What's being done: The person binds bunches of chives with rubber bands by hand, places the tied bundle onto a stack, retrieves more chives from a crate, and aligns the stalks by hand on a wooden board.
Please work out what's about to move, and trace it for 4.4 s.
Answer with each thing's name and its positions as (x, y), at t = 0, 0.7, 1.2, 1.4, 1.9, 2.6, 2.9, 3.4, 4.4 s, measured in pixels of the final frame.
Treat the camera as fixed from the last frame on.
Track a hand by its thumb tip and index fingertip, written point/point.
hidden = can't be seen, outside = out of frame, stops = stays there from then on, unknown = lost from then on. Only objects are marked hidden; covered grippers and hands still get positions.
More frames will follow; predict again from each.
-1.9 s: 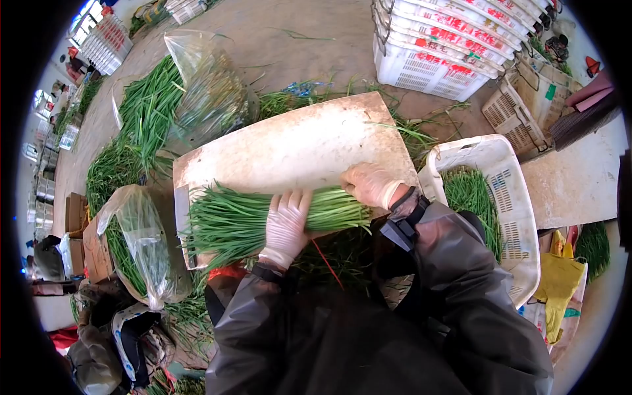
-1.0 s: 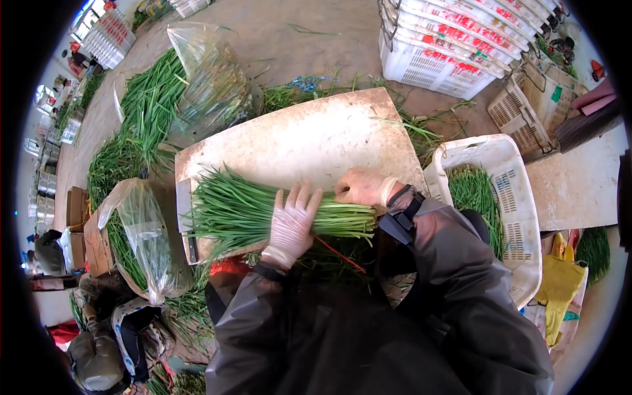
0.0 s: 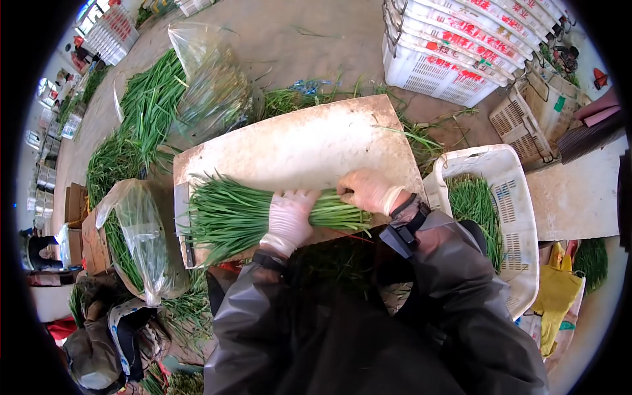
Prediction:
bunch of green chives: (276, 212) (276, 209) (269, 210) (266, 213) (262, 216) (291, 202) (288, 206) (260, 212) (280, 209)
red tie band: (351, 235) (320, 219) (298, 208) (298, 209) hidden hidden hidden hidden hidden
left hand: (308, 216)/(317, 191) (308, 216)/(313, 188) (289, 232)/(281, 183) (288, 233)/(278, 184) (299, 227)/(293, 208) (303, 207)/(297, 198) (295, 201)/(288, 186) (299, 204)/(295, 183) (310, 216)/(315, 189)
right hand: (343, 195)/(343, 194) (335, 229)/(325, 176) (344, 205)/(322, 177) (332, 218)/(313, 180) (321, 226)/(324, 224) (297, 213)/(299, 211) (288, 197)/(288, 196) (286, 203)/(289, 209) (280, 247)/(285, 244)

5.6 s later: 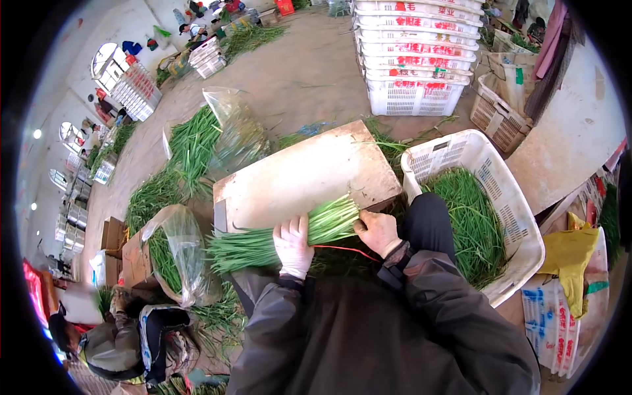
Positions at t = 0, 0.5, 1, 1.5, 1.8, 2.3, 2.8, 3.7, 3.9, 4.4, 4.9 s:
bunch of green chives: (284, 237) (243, 244) (283, 218) (281, 214) (287, 213) (288, 214) (290, 228) (274, 258) (276, 263) (289, 270) (279, 266)
red tie band: (338, 248) (217, 264) (224, 276) (209, 291) (211, 290) (216, 284) (234, 275) (239, 268) (240, 269) (230, 261) (233, 260)
left hand: (303, 238)/(304, 214) (246, 234)/(227, 224) (227, 242)/(241, 232) (225, 240)/(238, 233) (229, 240)/(242, 231) (235, 236)/(247, 229) (229, 246)/(242, 230) (241, 267)/(241, 240) (241, 270)/(242, 242) (227, 267)/(239, 242) (229, 264)/(239, 241)
right hand: (356, 222)/(362, 219) (361, 228)/(368, 216) (358, 222)/(358, 210) (358, 214)/(355, 215) (332, 243)/(332, 245) (339, 227)/(345, 228) (343, 238)/(346, 235) (364, 209)/(367, 209) (359, 211)/(363, 210) stops

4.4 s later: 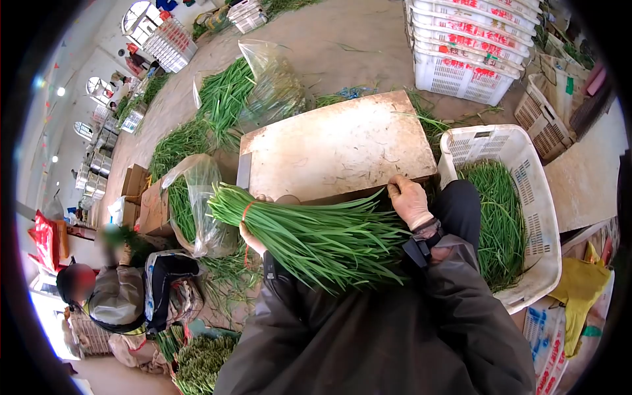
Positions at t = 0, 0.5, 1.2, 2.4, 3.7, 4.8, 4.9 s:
bunch of green chives: (306, 235) (295, 230) (304, 226) (329, 206) (266, 237) (242, 348) (245, 351)
red tie band: (245, 217) (248, 217) (256, 211) (304, 216) (242, 240) (234, 373) (238, 376)
left hand: (240, 223)/(257, 199) (243, 221)/(257, 198) (246, 211)/(271, 193) (332, 215)/(330, 193) (253, 241)/(255, 225) (231, 365)/(231, 359) (234, 367)/(233, 362)
right hand: (390, 185)/(392, 184) (386, 187)/(389, 185) (387, 189)/(390, 190) (338, 243)/(335, 197) (380, 214)/(383, 212) (373, 248)/(378, 245) (380, 241)/(383, 236)

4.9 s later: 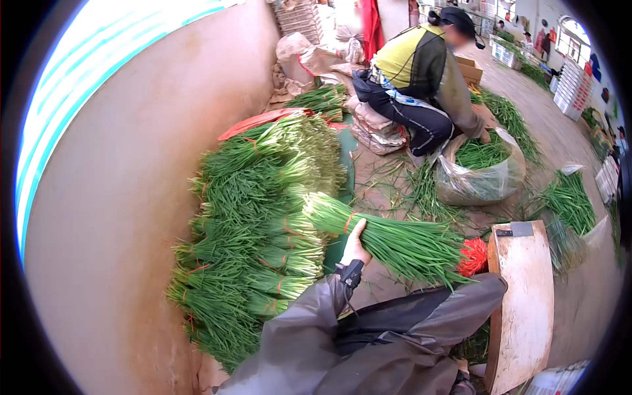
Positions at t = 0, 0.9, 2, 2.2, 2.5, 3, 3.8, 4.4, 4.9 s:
bunch of green chives: (387, 239) (305, 249) hidden hidden hidden hidden hidden hidden hidden
red tie band: (350, 221) (271, 241) hidden hidden hidden hidden hidden hidden hidden
red tie band: hidden hidden hidden hidden hidden (465, 245) (528, 232) (533, 295) (519, 310)
left hand: (364, 221)/(368, 219) (282, 235)/(285, 234) (439, 256)/(438, 257) (455, 255)/(454, 255) (462, 245)/(461, 240) (463, 245)/(463, 243) (521, 217)/(519, 225) (526, 276)/(524, 283) (512, 288)/(510, 293)
right hand: (452, 355)/(453, 357) (450, 349)/(451, 349) (490, 374)/(512, 371) (486, 372)/(511, 370) (488, 373)/(512, 370) (492, 373)/(512, 369) (491, 372)/(511, 370) (501, 371)/(510, 371) (502, 372)/(509, 371)

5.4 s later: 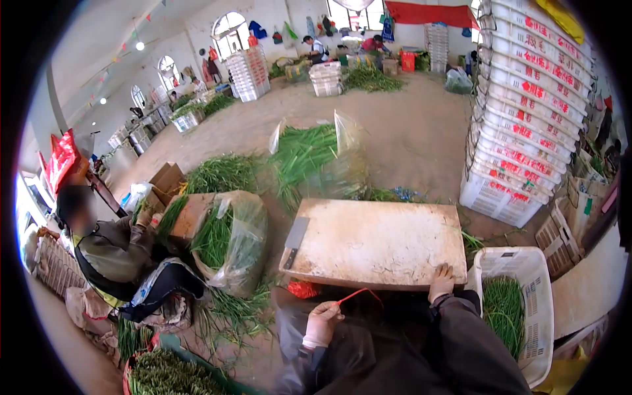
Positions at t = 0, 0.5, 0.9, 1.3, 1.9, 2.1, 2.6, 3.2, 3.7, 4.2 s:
red tie band: (355, 293) (359, 302) (366, 302) (362, 309) (367, 326) hidden hidden hidden hidden (391, 303)
left hand: (335, 306)/(336, 305) (343, 305)/(343, 304) (355, 301)/(356, 301) (364, 308)/(366, 308) (366, 317)/(369, 318) (369, 319)/(369, 321) (371, 322)/(372, 325) (371, 323)/(370, 326) (368, 316)/(366, 320) (371, 295)/(370, 299)
right hand: (438, 278)/(441, 266) (435, 286)/(442, 265) (428, 285)/(437, 263) (365, 310)/(366, 300) (367, 328)/(368, 326) (369, 328)/(369, 325) (370, 328)/(369, 327) (374, 329)/(373, 326) (379, 325)/(379, 323) (404, 305)/(406, 305)

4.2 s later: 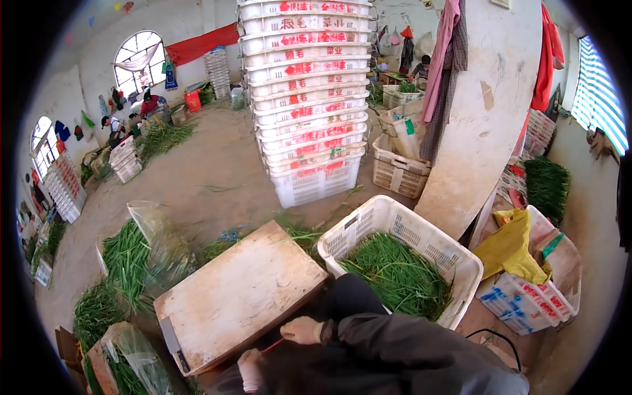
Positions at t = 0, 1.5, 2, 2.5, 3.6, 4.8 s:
red tie band: (273, 345) (250, 287) (247, 294) stops
left hand: (254, 349)/(257, 352) (254, 312)/(238, 299) (253, 315)/(236, 303) (252, 316)/(233, 307) (269, 317)/(263, 321) (269, 319)/(262, 324)
right hand: (285, 338)/(287, 336) (282, 257)/(283, 254) (295, 240)/(291, 227) (381, 261)/(383, 253) (364, 301)/(373, 289) (368, 294)/(367, 289)

